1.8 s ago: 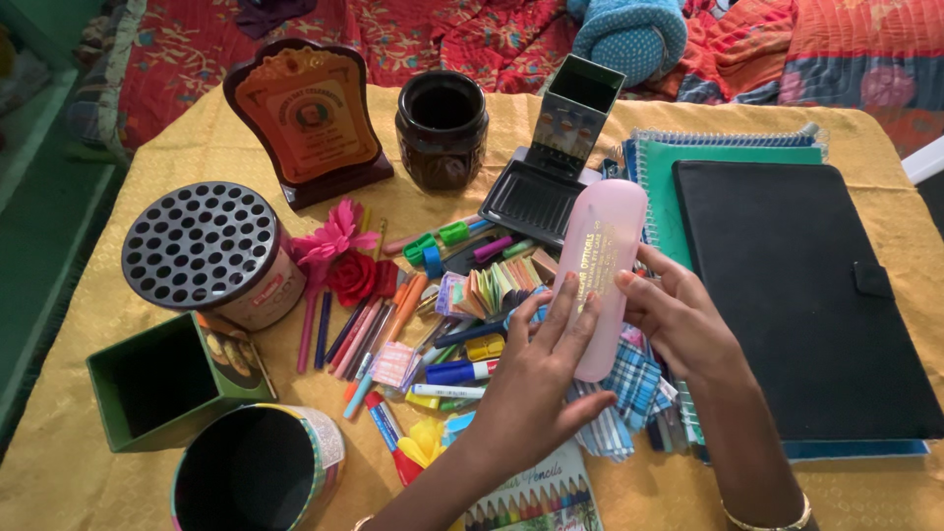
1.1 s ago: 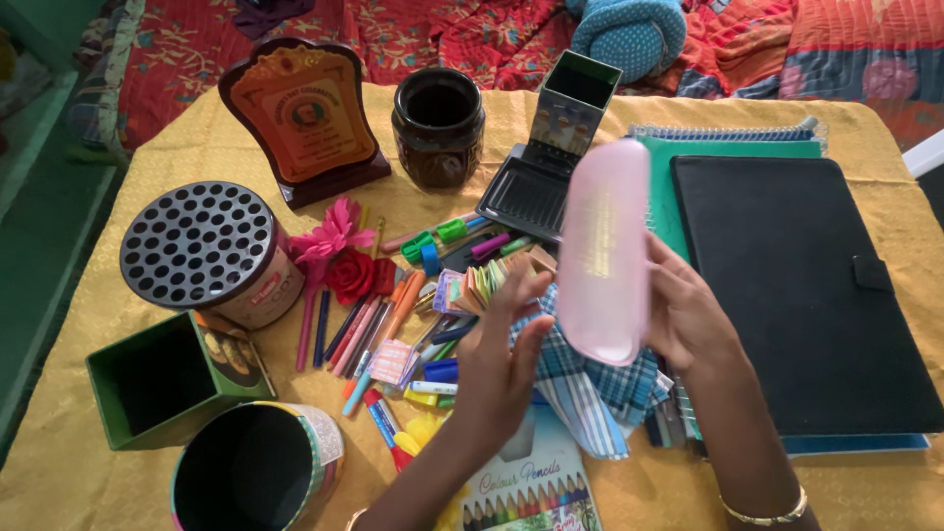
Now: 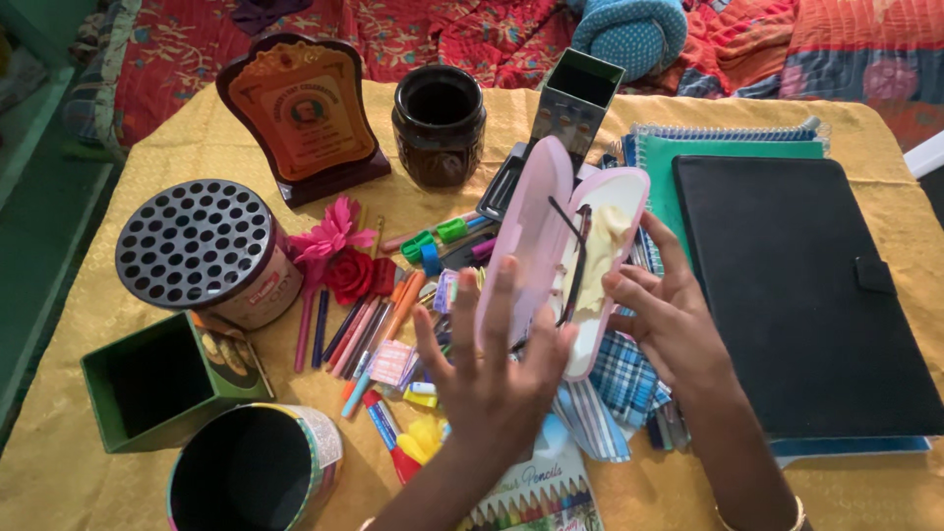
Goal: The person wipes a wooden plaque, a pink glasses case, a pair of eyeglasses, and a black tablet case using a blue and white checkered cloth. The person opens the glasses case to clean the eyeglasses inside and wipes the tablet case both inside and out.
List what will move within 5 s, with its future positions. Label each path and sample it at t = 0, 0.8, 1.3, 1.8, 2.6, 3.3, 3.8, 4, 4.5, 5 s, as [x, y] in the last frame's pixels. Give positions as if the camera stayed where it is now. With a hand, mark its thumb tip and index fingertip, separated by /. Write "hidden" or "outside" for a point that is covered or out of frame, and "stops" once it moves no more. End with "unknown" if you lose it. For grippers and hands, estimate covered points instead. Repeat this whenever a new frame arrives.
pink glasses case: [569, 263] [580, 255] [554, 238] [561, 237] [572, 256] [584, 244] [577, 276] [532, 236] [456, 230] [563, 265]
dark-framed eyeglasses: [569, 273] [546, 253] [581, 239] [597, 233] [606, 247] hidden hidden hidden hidden hidden
blue and white checkered cloth: [612, 389] [612, 389] [612, 389] [612, 389] [612, 389] [612, 389] [612, 389] [612, 389] [570, 331] [591, 310]
left hand: [569, 323]/[541, 311] [499, 320]/[496, 316] [569, 279]/[555, 289] [577, 307]/[570, 254] [612, 341]/[619, 313] [590, 322]/[594, 274] [586, 298]/[557, 243] [535, 272]/[496, 220] [457, 236]/[444, 210] [527, 267]/[524, 222]
right hand: [614, 281]/[636, 213] [624, 263]/[637, 216] [606, 273]/[616, 226] [606, 277]/[617, 229] [605, 269]/[610, 235] [609, 267]/[595, 234] [615, 270]/[594, 236] [608, 277]/[604, 233] [575, 351]/[577, 276] [611, 325]/[605, 253]

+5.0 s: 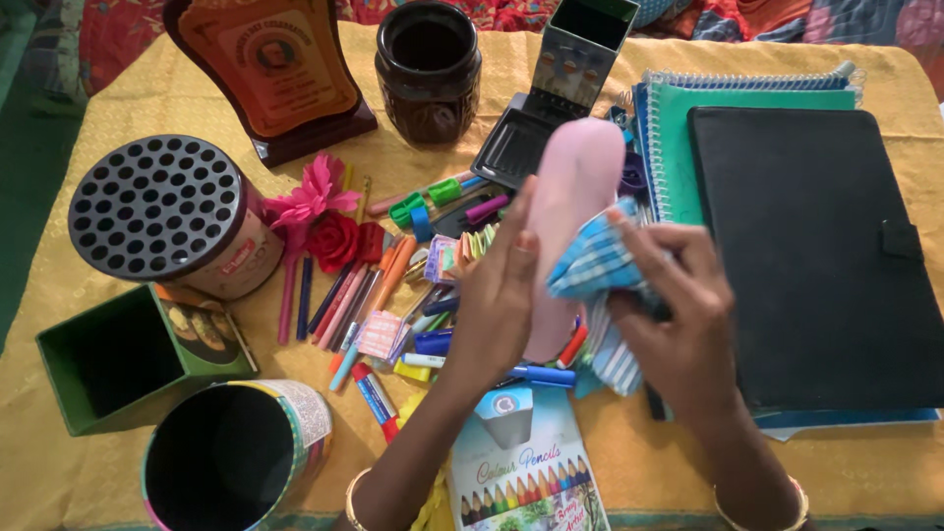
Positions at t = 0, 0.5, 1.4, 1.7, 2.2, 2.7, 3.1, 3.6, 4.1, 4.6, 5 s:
pink glasses case: [568, 229] [574, 236] [560, 234] [542, 216] [555, 258] [494, 261] [520, 263] [433, 212] [389, 207] [375, 191] [375, 191]
blue and white checkered cloth: [602, 280] [589, 286] [579, 311] [521, 336] [646, 287] [605, 402] [592, 396] [580, 382] [651, 337] [674, 326] [696, 322]
colour pencils box: [524, 463] [524, 463] [524, 463] [524, 463] [524, 463] [524, 463] [524, 463] [524, 463] [524, 463] [524, 463] [502, 432]
left hand: [527, 230]/[525, 180] [535, 230]/[541, 182] [542, 258]/[508, 188] [530, 232]/[520, 185] [508, 233]/[536, 196] [427, 221]/[505, 219] [479, 223]/[497, 201] [374, 219]/[400, 165] [366, 201]/[351, 170] [489, 258]/[436, 204] [603, 493]/[603, 466]
right hand: [619, 294]/[617, 214] [595, 311]/[599, 246] [614, 325]/[605, 268] [558, 359]/[528, 304] [675, 260]/[675, 239] [562, 376]/[530, 313] [530, 337]/[527, 304] [548, 306]/[534, 288] [679, 231]/[659, 225] [737, 220]/[712, 237] [778, 223]/[749, 235]

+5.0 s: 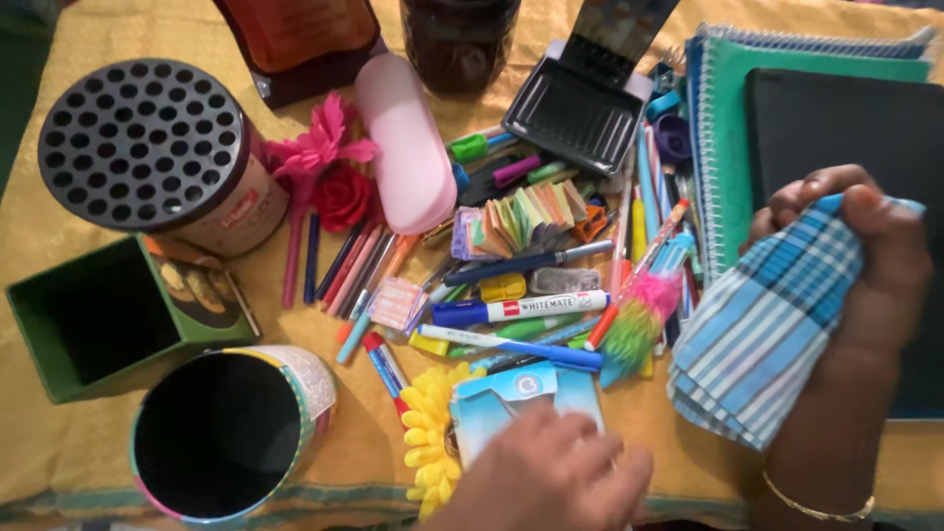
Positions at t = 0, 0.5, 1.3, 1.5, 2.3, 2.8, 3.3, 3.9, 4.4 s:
blue and white checkered cloth: [770, 317] [814, 322] [743, 367] [738, 347] [610, 268] [738, 219] [681, 221] [714, 218] [673, 218]
colour pencils box: [527, 420] [579, 484] [700, 204] [687, 189] [691, 137] [691, 173] [716, 172] [696, 185] [616, 124]
left hand: [623, 480]/[625, 453] [559, 491]/[581, 479] [617, 369]/[631, 261] [597, 227]/[587, 151] [573, 187]/[593, 158] [603, 227]/[605, 203] [588, 216]/[587, 195] [609, 229]/[602, 210] [504, 165]/[553, 139]
right hand: [856, 203]/[815, 215] [914, 219]/[872, 234] [785, 229]/[784, 215] [753, 225]/[763, 211] [584, 284]/[664, 207] [770, 188]/[854, 142] [642, 236]/[716, 168] [700, 209]/[731, 131] [665, 219]/[663, 159]

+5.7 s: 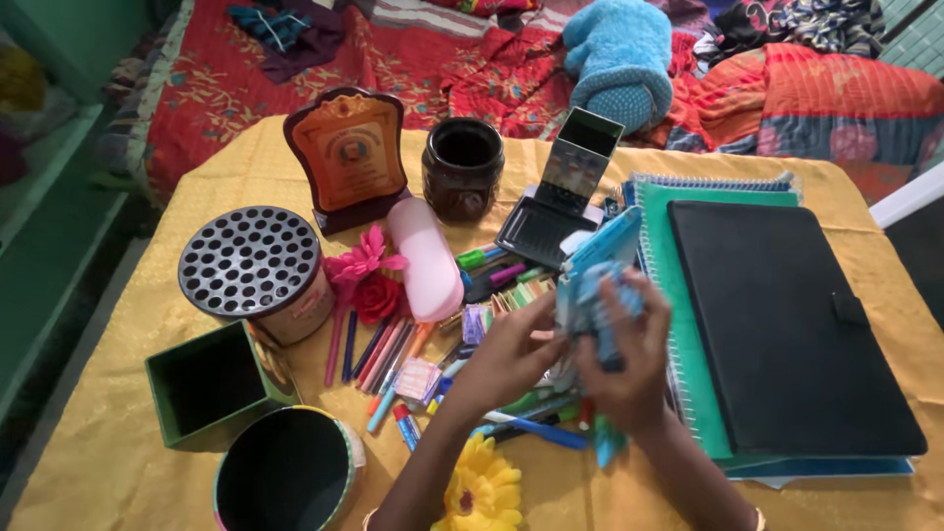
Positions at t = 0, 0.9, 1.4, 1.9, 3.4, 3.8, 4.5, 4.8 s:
blue and white checkered cloth: [600, 307] [579, 323] [614, 314] [594, 311] [639, 312] [563, 316] [703, 345] [694, 345]
colour pencils box: [602, 265] [580, 225] [566, 236] [600, 247] [528, 248] stops
left hand: [569, 343]/[576, 291] [536, 294]/[529, 274] [532, 297]/[524, 254] [553, 311]/[550, 268] [635, 377]/[611, 257] [575, 322]/[532, 256] [720, 331]/[718, 332] [706, 328]/[706, 333]
right hand: [590, 336]/[609, 280] [576, 345]/[573, 302] [604, 310]/[614, 265] [589, 335]/[584, 294] [636, 303]/[691, 259] [791, 293]/[810, 282] [814, 318]/[840, 338] [818, 299]/[848, 334]

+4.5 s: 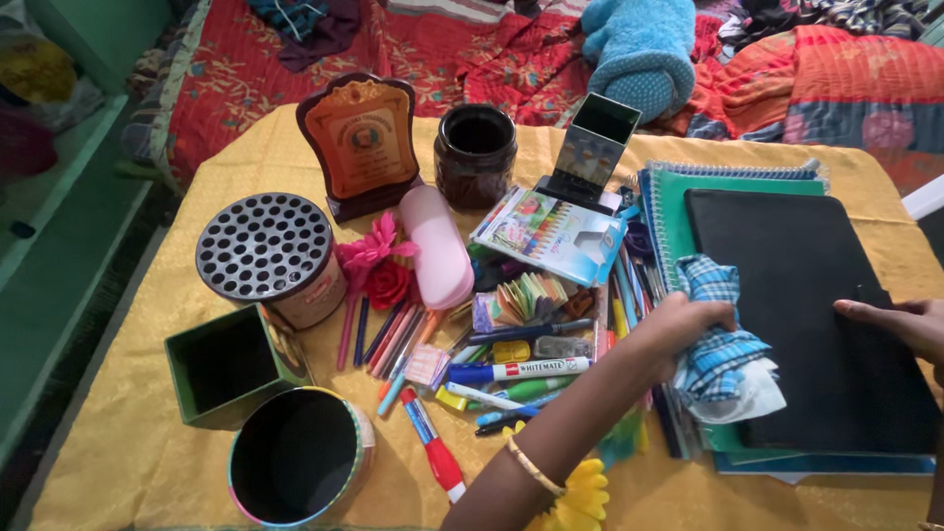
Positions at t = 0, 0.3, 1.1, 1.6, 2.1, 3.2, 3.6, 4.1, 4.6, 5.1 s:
blue and white checkered cloth: [720, 336] [710, 336] [725, 344] [701, 350] [612, 313] [590, 302] [584, 293] [741, 144] [594, 350] [691, 163]
black tablet case: [808, 317] [805, 317] [783, 320] [761, 298] [726, 249] [657, 259] [669, 258] [652, 270] [655, 275] [656, 280]
left hand: [738, 321]/[735, 323] [723, 319]/[723, 324] [758, 320]/[717, 311] [724, 340]/[644, 288] [651, 306]/[606, 263] [593, 266]/[588, 241] [537, 225]/[593, 247] [544, 243]/[585, 247] [529, 250]/[575, 252] [563, 263]/[575, 282]
right hand: [837, 312]/[865, 333] [842, 292]/[874, 329] [839, 273]/[883, 293] [820, 259]/[818, 279] [797, 244]/[828, 261] [552, 365]/[628, 283] [544, 360]/[588, 293] [698, 185]/[774, 110] [599, 418]/[591, 356] [669, 204]/[700, 140]

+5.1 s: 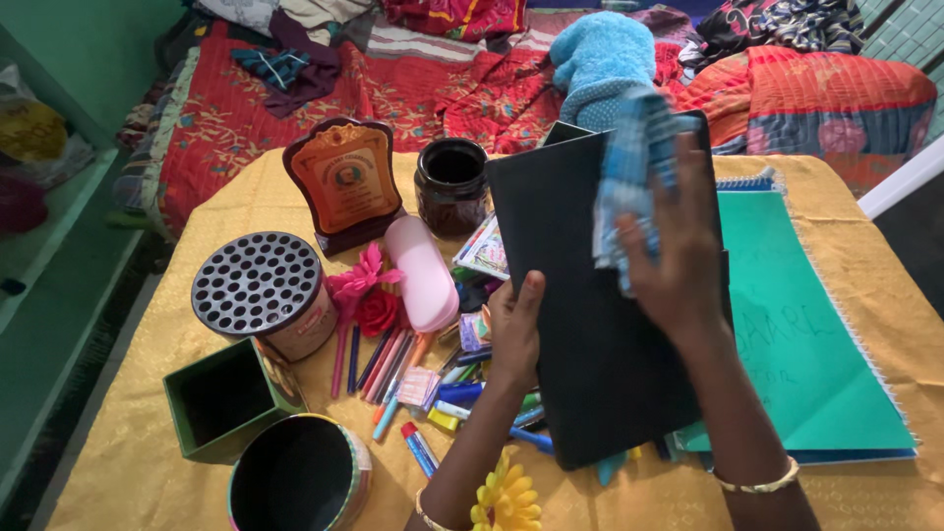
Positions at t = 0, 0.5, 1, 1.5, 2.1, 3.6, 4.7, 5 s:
blue and white checkered cloth: [637, 180] [657, 336] [666, 377] [615, 397] [699, 417] [744, 344] [687, 306] [643, 410]
black tablet case: [612, 288] [617, 281] [613, 279] [608, 286] [634, 306] [584, 266] [633, 301] [623, 310]
left hand: [533, 278]/[548, 295] [520, 270]/[539, 301] [511, 269]/[541, 293] [516, 263]/[550, 276] [615, 294]/[611, 256] [446, 287]/[521, 276] [509, 310]/[559, 289] [507, 292]/[555, 277]
right hand: [622, 217]/[643, 159] [635, 381]/[661, 343] [645, 410]/[653, 391] [576, 467]/[601, 414] [706, 465]/[710, 446] [726, 390]/[737, 388] [672, 356]/[705, 304] [617, 457]/[655, 405]

